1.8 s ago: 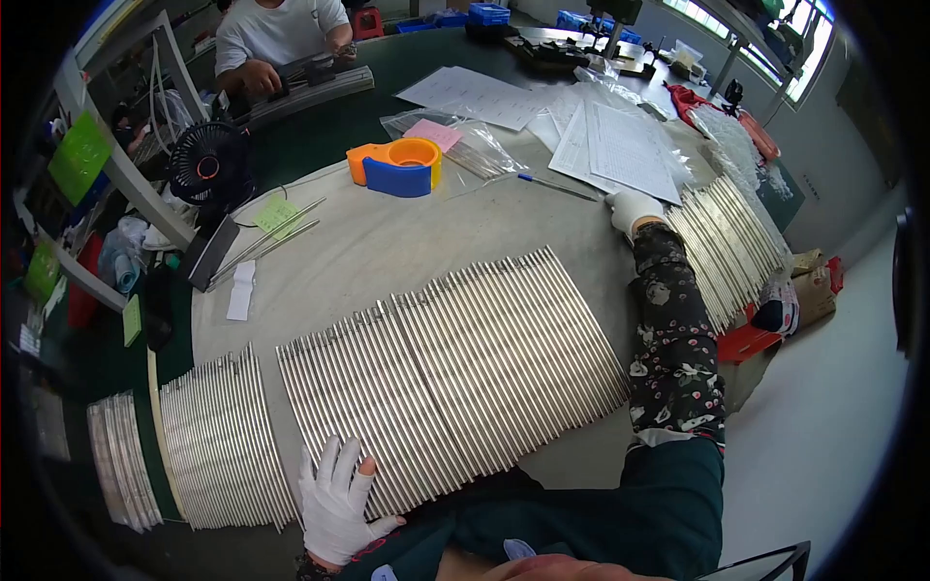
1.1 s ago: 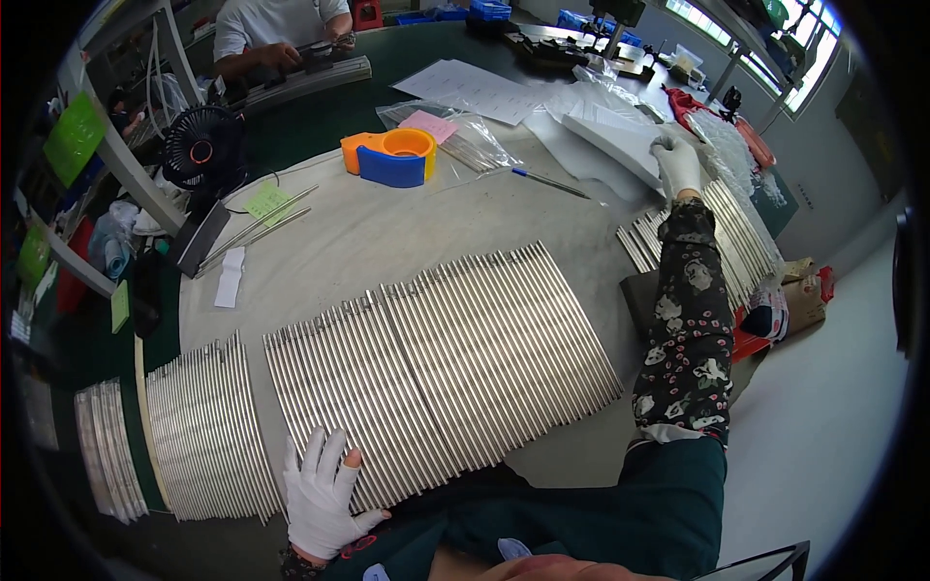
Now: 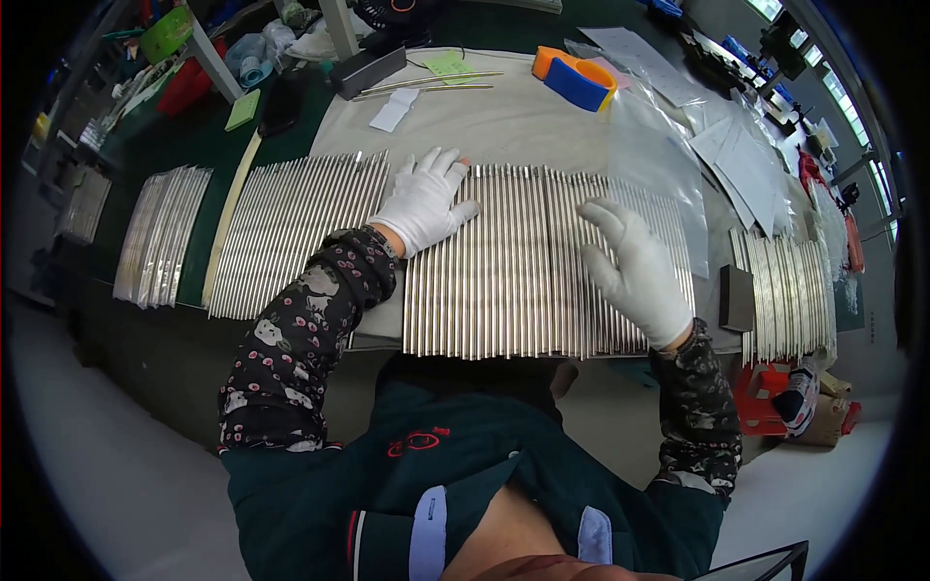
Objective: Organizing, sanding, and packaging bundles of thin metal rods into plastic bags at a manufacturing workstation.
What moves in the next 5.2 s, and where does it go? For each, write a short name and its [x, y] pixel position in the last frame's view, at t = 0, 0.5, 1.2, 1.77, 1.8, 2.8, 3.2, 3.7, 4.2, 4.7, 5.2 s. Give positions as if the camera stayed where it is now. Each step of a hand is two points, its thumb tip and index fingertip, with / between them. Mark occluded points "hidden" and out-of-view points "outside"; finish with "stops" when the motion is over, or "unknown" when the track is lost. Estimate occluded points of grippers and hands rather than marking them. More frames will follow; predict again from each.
bundle of thin metal rods: [480, 261] [493, 274] [500, 298] [527, 295] [527, 295] [518, 155] [572, 157] [575, 147] [576, 149] [574, 172] [573, 169]
left hand: [472, 209]/[462, 162] [480, 203]/[470, 169] [395, 342]/[469, 291] [539, 364]/[573, 372] [549, 367]/[573, 370] [549, 185]/[541, 126] [584, 204]/[576, 138] [593, 182]/[591, 124] [586, 185]/[579, 136] [584, 206]/[574, 174] [624, 177]/[625, 120]
right hand: [591, 251]/[592, 209] [490, 217]/[514, 169] [618, 365]/[580, 392] [519, 399]/[498, 401] [524, 399]/[507, 405] [474, 141]/[495, 87] [537, 144]/[548, 85] [548, 122]/[556, 57] [553, 130]/[561, 59] [499, 154]/[489, 81] [479, 162]/[504, 119]

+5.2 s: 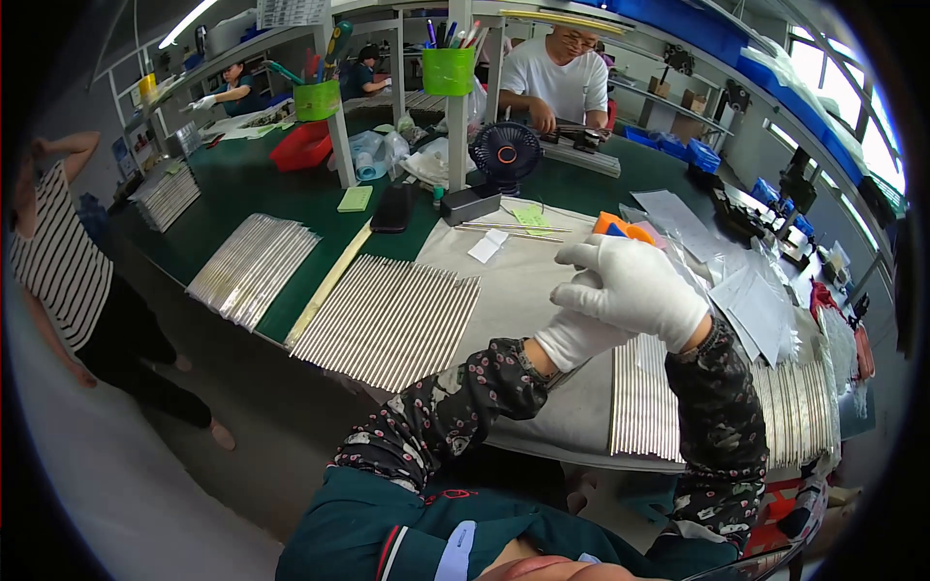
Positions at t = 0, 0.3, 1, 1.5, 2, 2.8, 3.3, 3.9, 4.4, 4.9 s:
bundle of thin metal rods: [610, 311] [612, 309] [607, 305] [613, 304] [595, 328] [592, 313] [583, 309] [574, 347] [580, 335] [596, 320]
dark sanding block: hidden hidden hidden hidden hidden [729, 294] [685, 223] [633, 258] [645, 255] [668, 249]
left hand: [646, 314]/[650, 274] [640, 317]/[634, 280] [631, 310]/[631, 280] [636, 308]/[627, 272] [632, 311]/[631, 286] [632, 300]/[626, 277] [619, 290]/[618, 246] [634, 281]/[629, 243] [633, 277]/[643, 251] [641, 296]/[639, 250]
right hand: [560, 294]/[575, 269] [564, 255]/[578, 268] [560, 243]/[561, 241] [597, 208]/[587, 236] [700, 318]/[719, 303] [723, 313]/[731, 263] [671, 233]/[675, 205] [617, 274]/[609, 241] [629, 273]/[627, 233] [648, 263]/[646, 230]

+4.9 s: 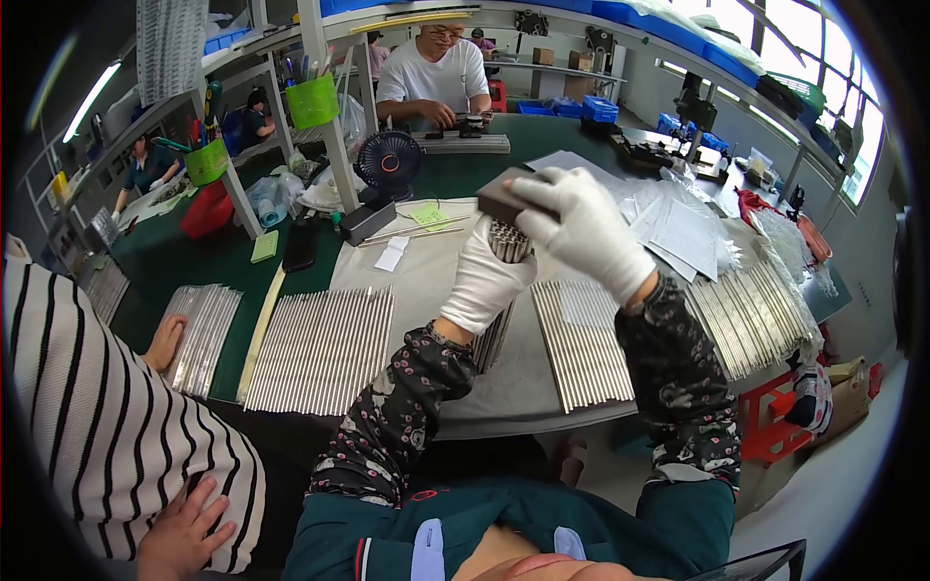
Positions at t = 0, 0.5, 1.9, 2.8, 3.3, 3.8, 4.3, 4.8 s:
bundle of thin metal rods: [501, 290] [490, 289] [484, 304] [486, 290] [474, 289] [481, 288] [486, 286] [490, 285]
dark sanding block: [520, 199] [559, 204] [647, 313] [647, 313] [648, 310] [649, 307] [516, 193] [499, 194]
left hand: [538, 254]/[523, 212] [520, 257]/[508, 228] [509, 307]/[490, 276] [516, 277]/[497, 240] [500, 266]/[484, 242] [509, 259]/[493, 237] [521, 259]/[498, 220] [518, 257]/[501, 225]
right hand: [526, 220]/[517, 191] [562, 220]/[557, 202] [452, 336]/[459, 258] [461, 283]/[459, 202] [521, 209]/[528, 202] [641, 326]/[664, 302] [535, 220]/[533, 181] [519, 213]/[513, 181]

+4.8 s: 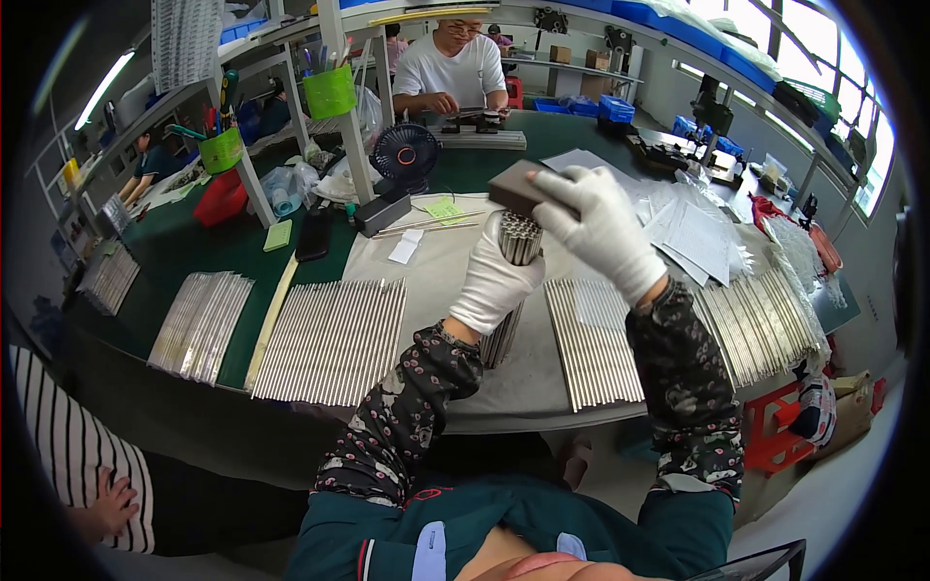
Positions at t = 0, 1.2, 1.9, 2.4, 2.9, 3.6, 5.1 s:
bundle of thin metal rods: [511, 283] [512, 287] [521, 381] [410, 480] [405, 491] [407, 492] [517, 305]
dark sanding block: [532, 192] hidden [673, 320] stops
left hand: [542, 257]/[526, 223] [533, 285]/[519, 258] [462, 424]/[491, 421] [373, 475]/[386, 473] [373, 495]/[386, 495] [374, 494]/[384, 498] [501, 320]/[471, 246]
right hand: [546, 212]/[540, 180] [639, 293]/[670, 263] [549, 316]/[547, 298] [395, 501]/[392, 473] [386, 502]/[385, 477] [391, 504]/[389, 480] [489, 298]/[505, 260]

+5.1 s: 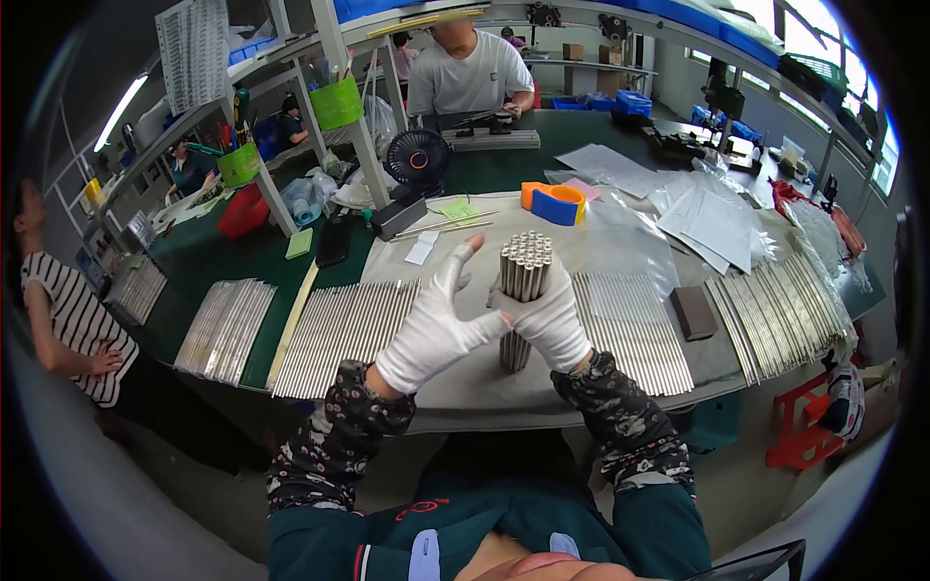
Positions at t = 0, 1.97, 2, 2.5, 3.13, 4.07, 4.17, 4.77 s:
bundle of thin metal rods: [522, 298] [527, 281] [526, 279] [532, 279] [520, 331] [528, 285] [527, 301] [531, 286]
dark sanding block: [693, 312] [570, 187] [582, 183] [595, 178] [513, 223] [558, 181] [524, 201] [586, 184]
left hand: [503, 313]/[474, 241] [562, 244]/[547, 219] [563, 248]/[544, 218] [561, 244]/[546, 212] [574, 235]/[553, 206] [569, 241]/[552, 214] [558, 241]/[544, 215] [559, 247]/[542, 220]
right hand: [493, 292]/[508, 253] [574, 209]/[583, 177] [584, 202]/[595, 173] [602, 190]/[616, 165] [561, 221]/[569, 180] [569, 213]/[573, 174] [557, 215]/[562, 178] [580, 200]/[588, 166]

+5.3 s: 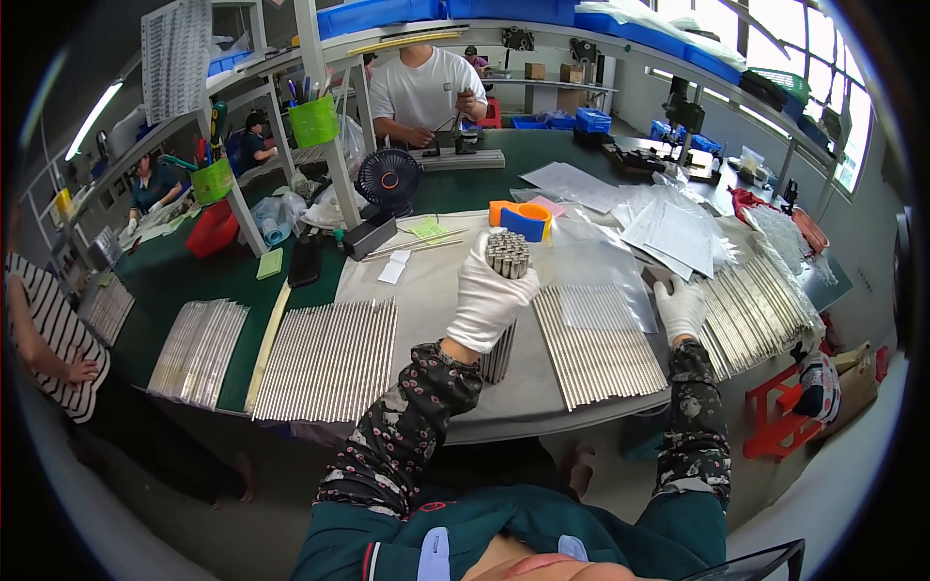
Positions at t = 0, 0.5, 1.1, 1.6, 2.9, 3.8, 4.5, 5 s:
bundle of thin metal rods: [503, 302] [496, 300] [498, 298] [481, 393] [507, 290] [507, 288] [496, 295] [476, 286]
dark sanding block: [658, 280] [664, 309] [664, 309] [664, 309] [679, 266] [557, 183] [669, 285] [670, 309]
left hand: [528, 263]/[515, 250] [526, 283]/[516, 256] [513, 349]/[491, 308] [500, 329]/[517, 341] [536, 268]/[523, 241] [538, 262]/[523, 229] [521, 272]/[506, 243] [497, 275]/[489, 247]
right hand: [654, 284]/[671, 277] [500, 287]/[510, 224] [473, 295]/[487, 268] [450, 470]/[442, 459] [670, 278]/[687, 265] [547, 210]/[550, 176] [661, 294]/[679, 284] [463, 357]/[468, 316]

